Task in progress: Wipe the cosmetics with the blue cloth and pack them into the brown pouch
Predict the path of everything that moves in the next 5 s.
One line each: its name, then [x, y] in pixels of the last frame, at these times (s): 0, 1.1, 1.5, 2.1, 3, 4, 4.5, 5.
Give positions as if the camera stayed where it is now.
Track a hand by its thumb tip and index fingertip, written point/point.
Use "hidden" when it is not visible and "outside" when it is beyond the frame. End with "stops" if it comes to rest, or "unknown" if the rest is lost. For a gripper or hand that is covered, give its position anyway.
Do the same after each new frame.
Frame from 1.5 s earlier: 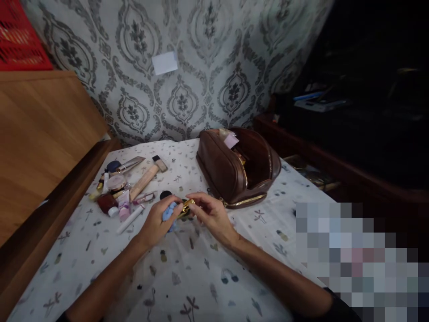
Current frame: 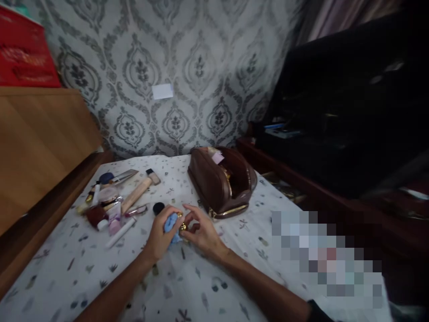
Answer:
blue cloth: [171, 224] [173, 234] [174, 234] [173, 230] [162, 217] [120, 218] [121, 216] [137, 218]
gold cosmetic bottle: [182, 225] [180, 240] [181, 248] [183, 242] [180, 236] [170, 232] [180, 256] [180, 257]
pink and white tube: [115, 217] [115, 217] [115, 217] [115, 217] [115, 217] [127, 211] [133, 207] [153, 204]
left hand: [183, 215]/[183, 219] [181, 221]/[179, 232] [184, 221]/[179, 234] [181, 220]/[183, 218] [166, 211]/[170, 210] [122, 219]/[117, 216] [127, 217]/[124, 207] [147, 217]/[144, 207]
right hand: [182, 233]/[181, 206] [177, 248]/[177, 207] [177, 247]/[176, 211] [179, 243]/[176, 215] [179, 229]/[179, 221] [176, 231]/[176, 230] [175, 239]/[173, 235] [170, 263]/[168, 244]

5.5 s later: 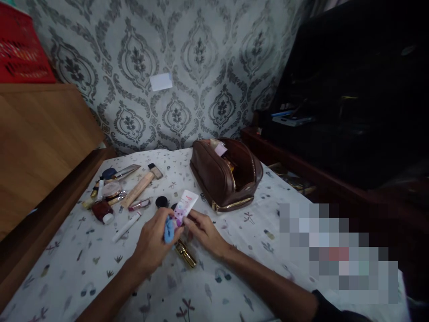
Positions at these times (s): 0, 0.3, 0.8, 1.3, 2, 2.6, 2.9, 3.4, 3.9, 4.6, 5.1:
blue cloth: [170, 230] [175, 232] [157, 220] [155, 222] [154, 224] [154, 224] [154, 225] [156, 224] [157, 227] [175, 217] [192, 205]
pink and white tube: [184, 207] [178, 207] [176, 226] [181, 215] [179, 215] [180, 214] [180, 215] [182, 215] [182, 214] [202, 200] [220, 195]
left hand: [179, 225]/[174, 217] [183, 226]/[180, 216] [166, 208]/[163, 213] [163, 203]/[160, 214] [164, 209]/[161, 213] [164, 209]/[162, 216] [165, 211]/[161, 216] [167, 210]/[162, 212] [169, 214]/[167, 212] [190, 203]/[188, 205] [206, 196]/[205, 198]
right hand: [183, 219]/[176, 221] [184, 215]/[179, 216] [179, 235]/[173, 224] [190, 213]/[187, 206] [187, 215]/[188, 206] [188, 215]/[189, 208] [188, 215]/[188, 208] [188, 218]/[187, 208] [191, 209]/[189, 203] [214, 195]/[212, 187] [234, 192]/[233, 187]

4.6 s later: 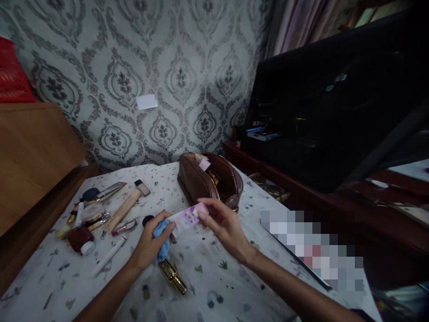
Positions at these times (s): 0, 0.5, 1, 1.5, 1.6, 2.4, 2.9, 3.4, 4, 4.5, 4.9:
blue cloth: [162, 238] [179, 223] [132, 249] [134, 259] [136, 255] [150, 252] stops
gold cosmetic bottle: [172, 276] [172, 276] [172, 276] [170, 276] [181, 256] [219, 182] stops
pink and white tube: [187, 218] [205, 211] [160, 242] [159, 257] [156, 256] [165, 253] stops
left hand: [176, 221]/[175, 223] [192, 213]/[191, 214] [147, 234]/[147, 236] [147, 245]/[146, 250] [146, 246]/[147, 249] [154, 243]/[156, 238] [156, 246]/[157, 241] [154, 246]/[157, 239] stops
right hand: [198, 212]/[196, 203] [216, 208]/[216, 202] [168, 267]/[170, 237] [179, 275]/[176, 274] [186, 256]/[184, 253] [222, 178]/[218, 180] stops

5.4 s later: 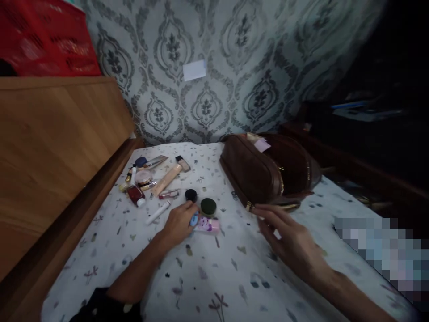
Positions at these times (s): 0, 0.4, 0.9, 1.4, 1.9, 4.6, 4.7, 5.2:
blue cloth: [194, 220] [194, 218] [167, 199] [146, 184] [149, 195] hidden [121, 212] [131, 234]
pink and white tube: [207, 225] [202, 224] [196, 221] [199, 216] [198, 216] [192, 211] stops
dark red bottle with white cap: [136, 195] [136, 195] [136, 195] [136, 195] [136, 195] [136, 195] [136, 195] [153, 225]
round pink compact: [144, 177] [144, 177] [146, 176] [148, 174] [154, 186] [151, 198] stops
left hand: [197, 215]/[198, 217] [191, 215]/[194, 210] [147, 178]/[144, 173] [153, 176]/[142, 171] [154, 181]/[153, 181] unknown
right hand: [263, 221]/[252, 214] [207, 226]/[204, 221] [208, 224]/[203, 219] [209, 220]/[206, 216] [209, 221]/[205, 215] [157, 244]/[150, 234] [157, 239]/[150, 227] [156, 238]/[156, 220]

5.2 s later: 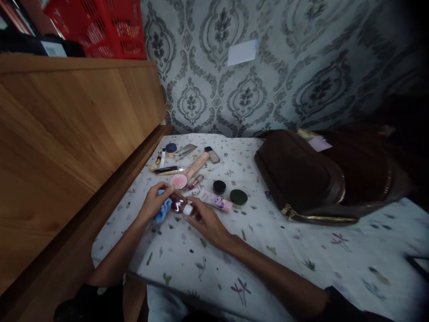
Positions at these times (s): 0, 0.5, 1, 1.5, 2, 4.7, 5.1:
blue cloth: [163, 208] [217, 211] [210, 212] [203, 205] [215, 208] [210, 215] [210, 220]
dark red bottle with white cap: [180, 206] [226, 217] [216, 215] [216, 214] [221, 215] [220, 226] [223, 214]
left hand: [174, 186]/[173, 191] [221, 204]/[219, 203] [216, 205]/[214, 210] [211, 197]/[209, 205] [222, 199]/[220, 206] [223, 217]/[224, 213] [232, 226]/[228, 210]
right hand: [186, 217]/[186, 201] [216, 220]/[215, 212] [216, 219]/[217, 216] [225, 213]/[223, 209] [225, 215]/[226, 212] [229, 223]/[223, 216] [232, 213]/[228, 204]

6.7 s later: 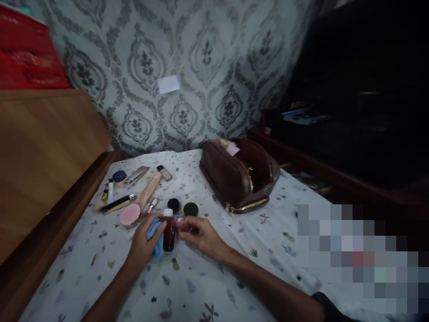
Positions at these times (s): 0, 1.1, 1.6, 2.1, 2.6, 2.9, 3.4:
blue cloth: [156, 235] [158, 234] [159, 236] [160, 238] [182, 241] [204, 220] [234, 177]
dark red bottle with white cap: [168, 232] [169, 228] [171, 226] [173, 225] [196, 227] [219, 209] [259, 166]
left hand: [164, 222]/[165, 219] [167, 233]/[160, 217] unknown
right hand: [178, 234]/[177, 230] [180, 236]/[179, 241] unknown

